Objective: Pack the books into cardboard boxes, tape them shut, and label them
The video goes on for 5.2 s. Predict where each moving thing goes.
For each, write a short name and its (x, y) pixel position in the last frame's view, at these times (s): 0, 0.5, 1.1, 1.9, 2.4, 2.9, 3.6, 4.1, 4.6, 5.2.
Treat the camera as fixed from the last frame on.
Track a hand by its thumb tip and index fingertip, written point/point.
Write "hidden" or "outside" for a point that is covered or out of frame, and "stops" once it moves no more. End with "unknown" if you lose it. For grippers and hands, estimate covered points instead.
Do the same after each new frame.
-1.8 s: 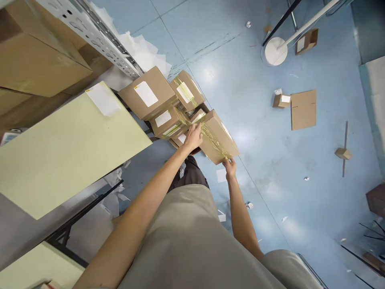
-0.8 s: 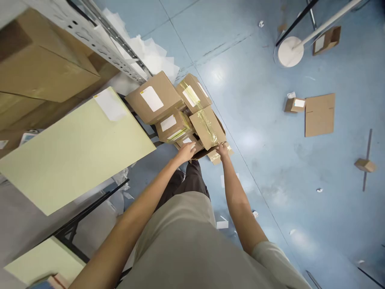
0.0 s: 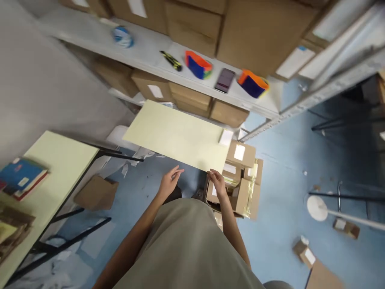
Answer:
blue picture book: (21, 175) (21, 175) (21, 175) (21, 175) (18, 146) (96, 114) (155, 112) (159, 116) (157, 110) (154, 116)
left hand: (181, 172)/(182, 167) (84, 169)/(90, 163) (30, 179)/(30, 182) (40, 170)/(2, 187) outside/(23, 144) (56, 113)/(107, 118) (149, 128)/(149, 112) (141, 118)/(148, 122) (151, 128)/(152, 118) (141, 119)/(145, 120)
right hand: (211, 172)/(210, 171) (107, 153)/(115, 152) (15, 145)/(33, 149) (23, 140)/(47, 145) (32, 136)/(53, 141) (90, 104)/(106, 106) (143, 106)/(151, 108) (158, 111)/(163, 113) (153, 108)/(157, 114) (155, 112)/(167, 112)

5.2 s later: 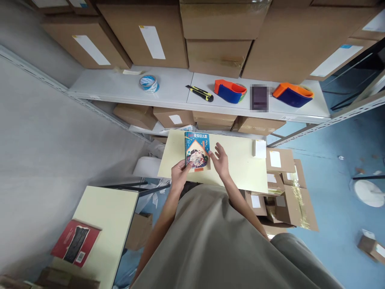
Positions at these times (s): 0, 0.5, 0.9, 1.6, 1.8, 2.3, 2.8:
blue picture book: (197, 151) (201, 154) (196, 155) (199, 157) stops
left hand: (194, 162)/(193, 159) (198, 167)/(192, 157) (188, 163)/(191, 161) (189, 161)/(190, 157) (190, 163)/(190, 158) (186, 163)/(181, 158) (188, 165)/(188, 158)
right hand: (207, 152)/(210, 144) (207, 153)/(205, 153) (205, 154)/(205, 149) (207, 158)/(205, 155) (207, 159)/(204, 155) (208, 161)/(206, 153) (214, 156)/(209, 154)

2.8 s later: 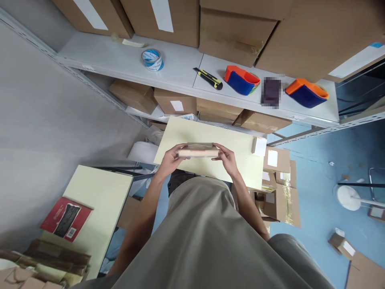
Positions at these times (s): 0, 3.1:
left hand: (189, 155)/(189, 148) (166, 152)/(167, 153)
right hand: (217, 149)/(211, 146) (168, 146)/(172, 142)

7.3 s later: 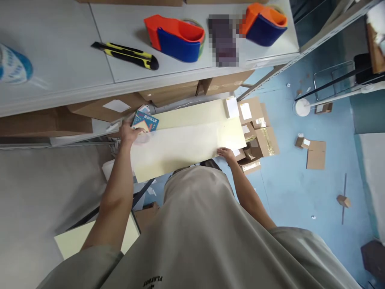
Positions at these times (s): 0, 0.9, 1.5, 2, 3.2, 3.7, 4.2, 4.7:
blue picture book: hidden (182, 132) (211, 132) (207, 132) (204, 131) (204, 131) (204, 132) (196, 131)
white foam wrap sheet: (177, 148) (183, 143) (181, 144) (183, 142) (179, 144) (175, 144) (172, 145) (166, 146)
right hand: (217, 150)/(218, 151) (194, 127)/(189, 127) (225, 142)/(221, 143) (227, 142)/(222, 142) (216, 132)/(215, 132) (215, 134)/(213, 134) (210, 132)/(215, 133) (197, 138)/(200, 137)

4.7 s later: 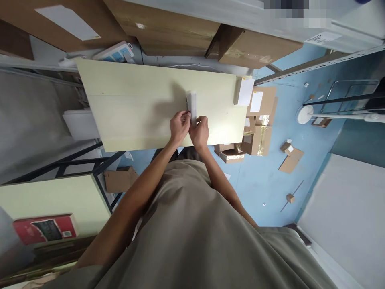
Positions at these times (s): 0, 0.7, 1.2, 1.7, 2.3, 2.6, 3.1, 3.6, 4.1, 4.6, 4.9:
blue picture book: (191, 111) (177, 114) (177, 115) (168, 116) (144, 117) (147, 110) (190, 117) stops
white foam wrap sheet: (147, 119) (142, 119) (143, 120) (137, 120) (134, 119) (136, 113) (172, 118) (177, 119) (177, 119) (177, 119) (174, 117)
yellow and black utility knife: outside outside outside outside outside outside outside outside outside (187, 118) (179, 110)
left hand: (190, 114)/(191, 114) (167, 115)/(164, 115) (165, 122)/(166, 116) (161, 118)/(157, 113) (130, 117)/(131, 117) (133, 111)/(136, 110) (181, 124)/(181, 117) (159, 103)/(163, 100) (148, 105)/(155, 104) (179, 127)/(179, 113) (176, 121)/(174, 106)
right hand: (191, 121)/(195, 120) (168, 132)/(167, 127) (187, 119)/(189, 119) (167, 118)/(177, 121) (151, 117)/(157, 117) (149, 109)/(161, 110) (197, 117)/(201, 120) (154, 38)/(154, 20) outside (185, 125)/(189, 114) (179, 118)/(182, 108)

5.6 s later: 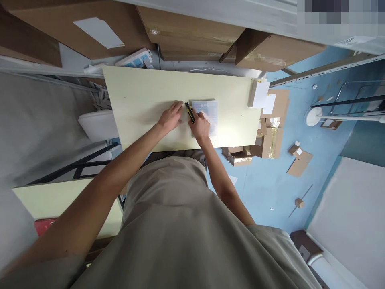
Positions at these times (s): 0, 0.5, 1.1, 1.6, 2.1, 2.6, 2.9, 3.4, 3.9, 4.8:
blue picture book: (205, 117) (205, 117) (205, 117) (205, 117) (205, 117) (203, 118) (203, 118) (215, 123) (228, 115) (135, 116)
white foam wrap sheet: (196, 119) (199, 120) (203, 127) (203, 127) (203, 127) (205, 121) (206, 121) (222, 127) (250, 125) (119, 121)
yellow and black utility knife: (191, 112) (192, 126) (195, 149) (203, 86) outside outside stops
left hand: (188, 122)/(187, 107) (190, 123)/(187, 107) (189, 124)/(187, 107) (184, 102)/(185, 90) (156, 68)/(164, 46) (196, 136)/(196, 127) (201, 136)/(201, 126) (212, 127)/(202, 121) (227, 131)/(216, 125) (147, 149)/(137, 127)
right hand: (193, 120)/(193, 110) (195, 133)/(194, 123) (197, 154)/(195, 149) (202, 103)/(210, 81) outside (212, 124)/(216, 119) (213, 121)/(217, 120) (229, 127)/(227, 124) (265, 128)/(252, 115) (129, 115)/(143, 122)

